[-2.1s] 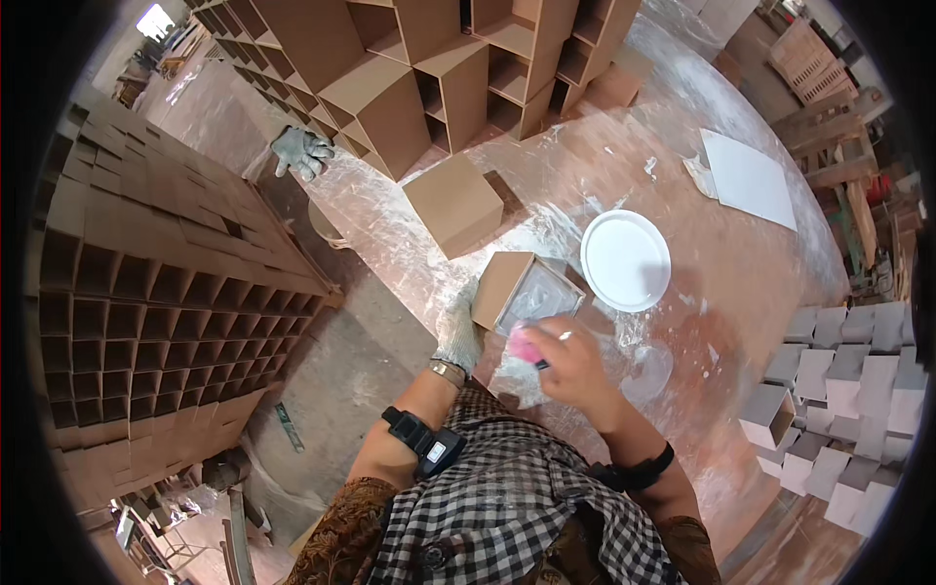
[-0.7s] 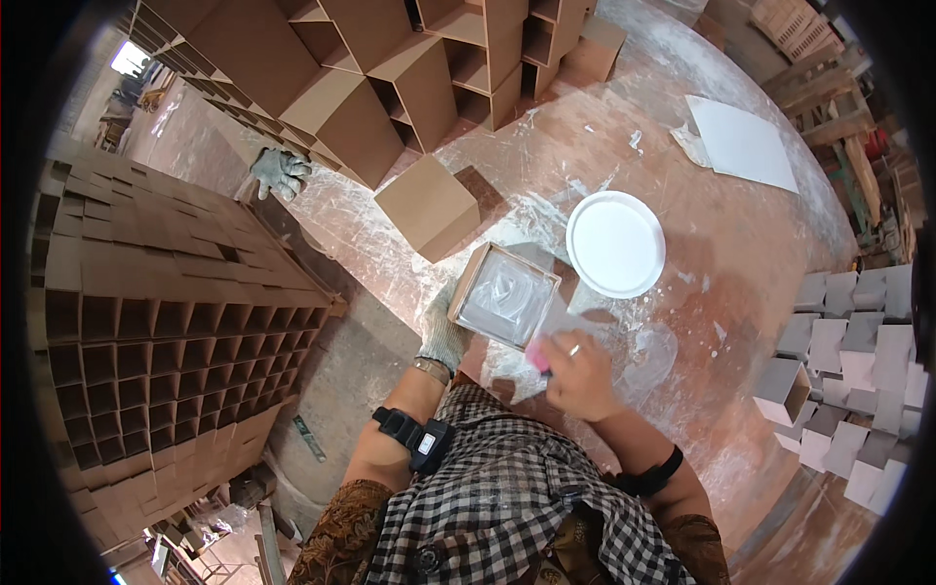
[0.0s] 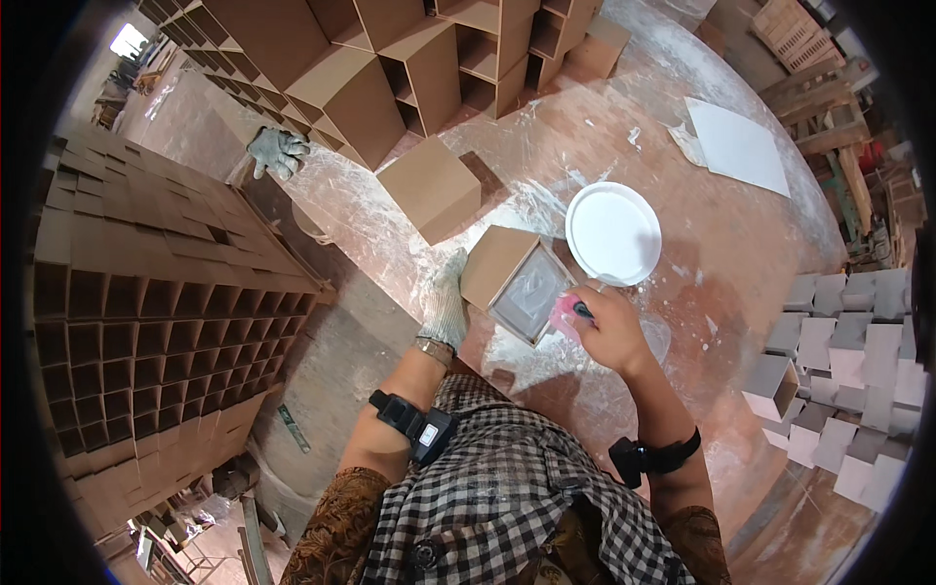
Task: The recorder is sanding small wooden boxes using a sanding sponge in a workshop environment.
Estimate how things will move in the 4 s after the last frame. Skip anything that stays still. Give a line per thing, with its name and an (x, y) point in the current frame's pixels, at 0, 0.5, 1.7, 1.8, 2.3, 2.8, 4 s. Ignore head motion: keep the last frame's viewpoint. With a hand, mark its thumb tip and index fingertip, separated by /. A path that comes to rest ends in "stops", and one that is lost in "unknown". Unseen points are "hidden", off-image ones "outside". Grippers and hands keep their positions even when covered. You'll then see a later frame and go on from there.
small open wooden box: (516, 284) (515, 278) (509, 278) (509, 276) (518, 283) (518, 283) (533, 300)
pink sanding tool with black tip: (567, 313) (552, 340) (548, 314) (537, 336) (565, 266) (603, 301) (581, 288)
left hand: (458, 255)/(469, 252) (457, 253)/(468, 251) (452, 258)/(466, 256) (450, 260)/(464, 259) (462, 266)/(467, 261) (459, 256)/(470, 256) (482, 271)/(494, 274)
right hand: (577, 318)/(570, 298) (541, 326)/(549, 313) (566, 322)/(560, 306) (560, 330)/(558, 312) (572, 239)/(585, 236) (612, 281)/(615, 266) (580, 301)/(590, 274)

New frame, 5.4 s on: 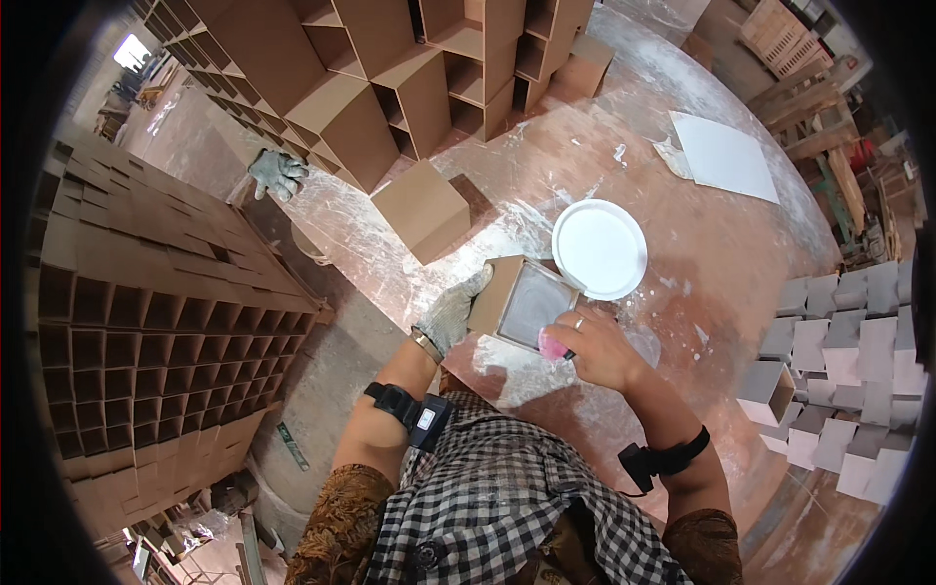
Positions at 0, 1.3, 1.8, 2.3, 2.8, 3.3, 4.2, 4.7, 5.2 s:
small open wooden box: (524, 303) (532, 307) (514, 316) (515, 317) (489, 313) (512, 317) (522, 306) (524, 305) (531, 320)
pink sanding tool with black tip: (553, 344) (581, 315) (614, 351) (596, 355) (577, 351) (610, 343) (625, 276) (622, 297) (560, 347)
left hand: (488, 270)/(503, 275) (499, 273)/(509, 277) (473, 284)/(488, 290) (494, 318)/(505, 312) (486, 339)/(491, 318) (514, 347)/(517, 327) (533, 344)/(529, 321) (535, 340)/(531, 320) (535, 355)/(534, 328)
right hand: (579, 347)/(553, 336) (592, 328)/(585, 312) (622, 331)/(621, 322) (611, 331)/(600, 325) (595, 329)/(591, 322) (630, 316)/(614, 308) (624, 273)/(634, 269) (622, 299)/(628, 289) (579, 351)/(571, 327)

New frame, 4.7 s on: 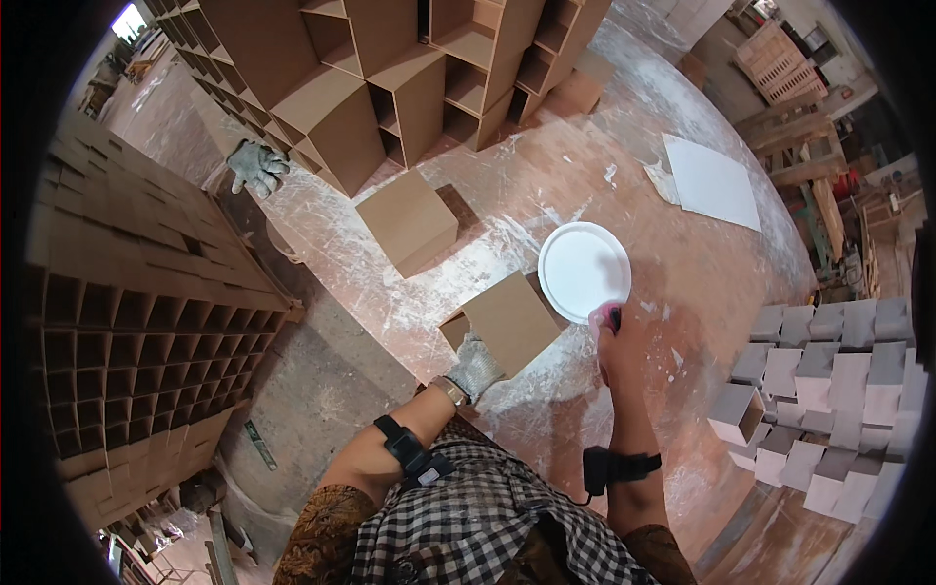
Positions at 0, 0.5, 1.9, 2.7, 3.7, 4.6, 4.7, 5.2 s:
small open wooden box: (505, 322) (510, 336) (517, 339) (512, 339) (526, 334) stops
pink sanding tool with black tip: (604, 320) (544, 372) (535, 285) (506, 315) (542, 287) (536, 292) (529, 301) (552, 287)
left hand: (514, 357)/(511, 337) (512, 371)/(512, 344) (518, 367)/(518, 344) (530, 358)/(535, 340) (547, 347)/(544, 329) (541, 337)/(543, 321) (539, 339)/(543, 325) (529, 339)/(530, 324)
right hand: (604, 323)/(610, 313) (562, 376)/(556, 354) (541, 299)/(529, 273) (522, 326)/(505, 300) (557, 296)/(543, 262) (550, 300)/(537, 266) (541, 310)/(525, 284) (567, 297)/(552, 269)

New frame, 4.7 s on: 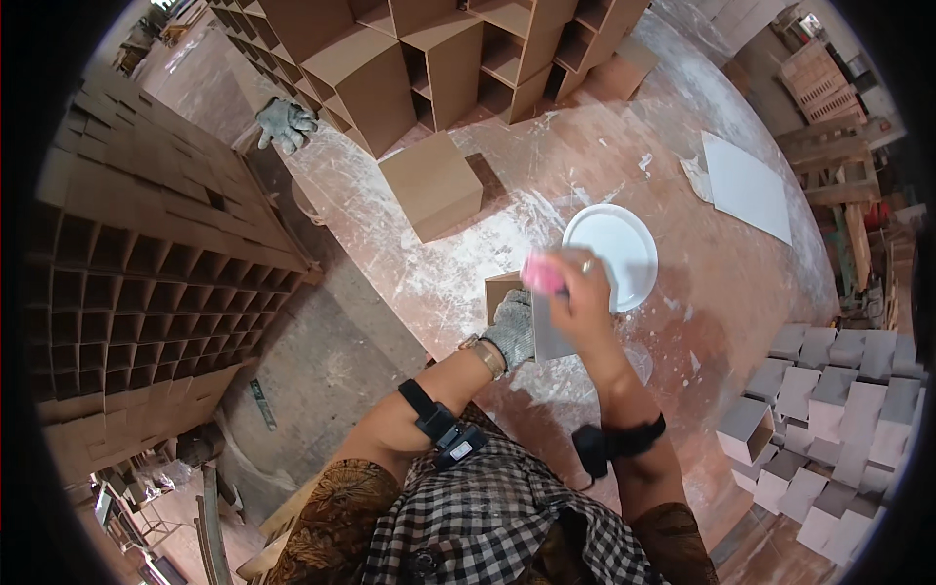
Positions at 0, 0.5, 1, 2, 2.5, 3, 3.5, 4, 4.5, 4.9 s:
small open wooden box: (538, 317) (538, 312) (534, 312) (535, 319) (531, 320) (535, 322) (538, 322) (544, 304) (490, 341) (500, 338)
pink sanding tool with black tip: (543, 276) (569, 266) (583, 277) (569, 264) (537, 286) (527, 299) (520, 267) (602, 422) (584, 396) (572, 389)
left hand: (553, 323)/(558, 308) (543, 321)/(545, 307) (535, 321)/(544, 308) (544, 326)/(550, 312) (547, 335)/(550, 318) (565, 317)/(563, 289) (558, 311)/(558, 288) (543, 321)/(549, 300) (483, 338)/(496, 324) unknown
right hand: (555, 288)/(540, 257) (584, 278)/(570, 246) (596, 286)/(584, 259) (585, 282)/(572, 246) (555, 305)/(536, 273) (544, 306)/(526, 277) (540, 287)/(520, 247) (605, 417)/(610, 403) (611, 378)/(600, 361) (598, 367)/(584, 353)

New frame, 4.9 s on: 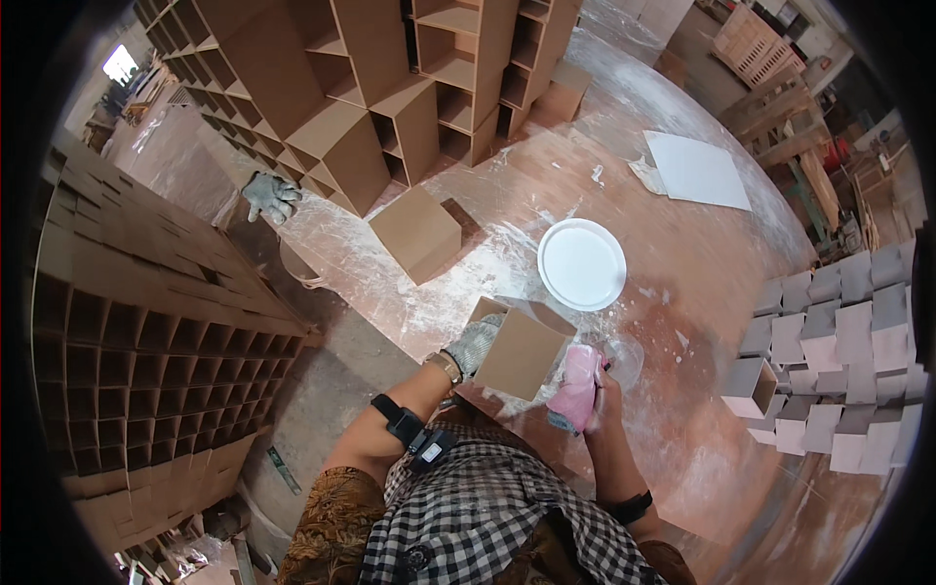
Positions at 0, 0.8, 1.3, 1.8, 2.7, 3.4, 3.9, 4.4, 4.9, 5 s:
small open wooden box: (502, 355) (520, 345) (517, 345) (527, 343) (520, 345) (519, 348) (530, 350) stops
pink sanding tool with black tip: (576, 386) (549, 397) (555, 348) (570, 331) (540, 341) (520, 370) (613, 314) (603, 294) (603, 287) (598, 295)
right hand: (594, 361)/(580, 353) (552, 390)/(555, 379) (558, 360)/(561, 342) (565, 335)/(571, 323) (545, 347)/(545, 324) (531, 363)/(525, 342) (617, 291)/(621, 287) (603, 280)/(610, 276) (602, 290)/(606, 278) (602, 299)/(606, 285)

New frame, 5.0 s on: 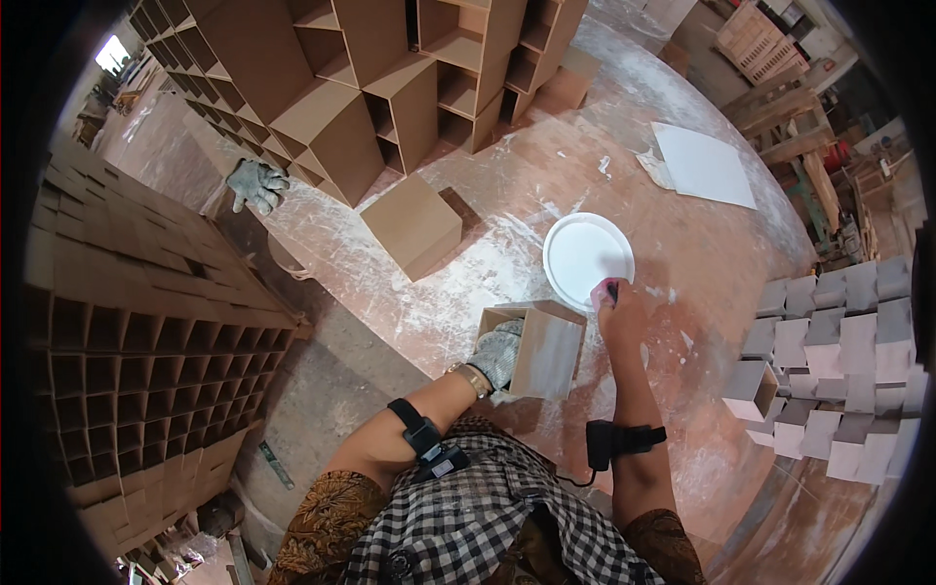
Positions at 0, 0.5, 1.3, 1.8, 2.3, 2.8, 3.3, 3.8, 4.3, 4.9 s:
pink sanding tool with black tip: (605, 294) (550, 359) (530, 381) (555, 341) (561, 311) (566, 303) (574, 309) (572, 314) (561, 348) (544, 406)
right hand: (609, 298)/(614, 284) (568, 357)/(561, 334) (537, 376)/(530, 358) (566, 350)/(558, 323) (557, 330)/(554, 312) (566, 340)/(558, 310) (586, 329)/(581, 301) (575, 336)/(572, 311) (560, 360)/(560, 342) (550, 396)/(542, 379)

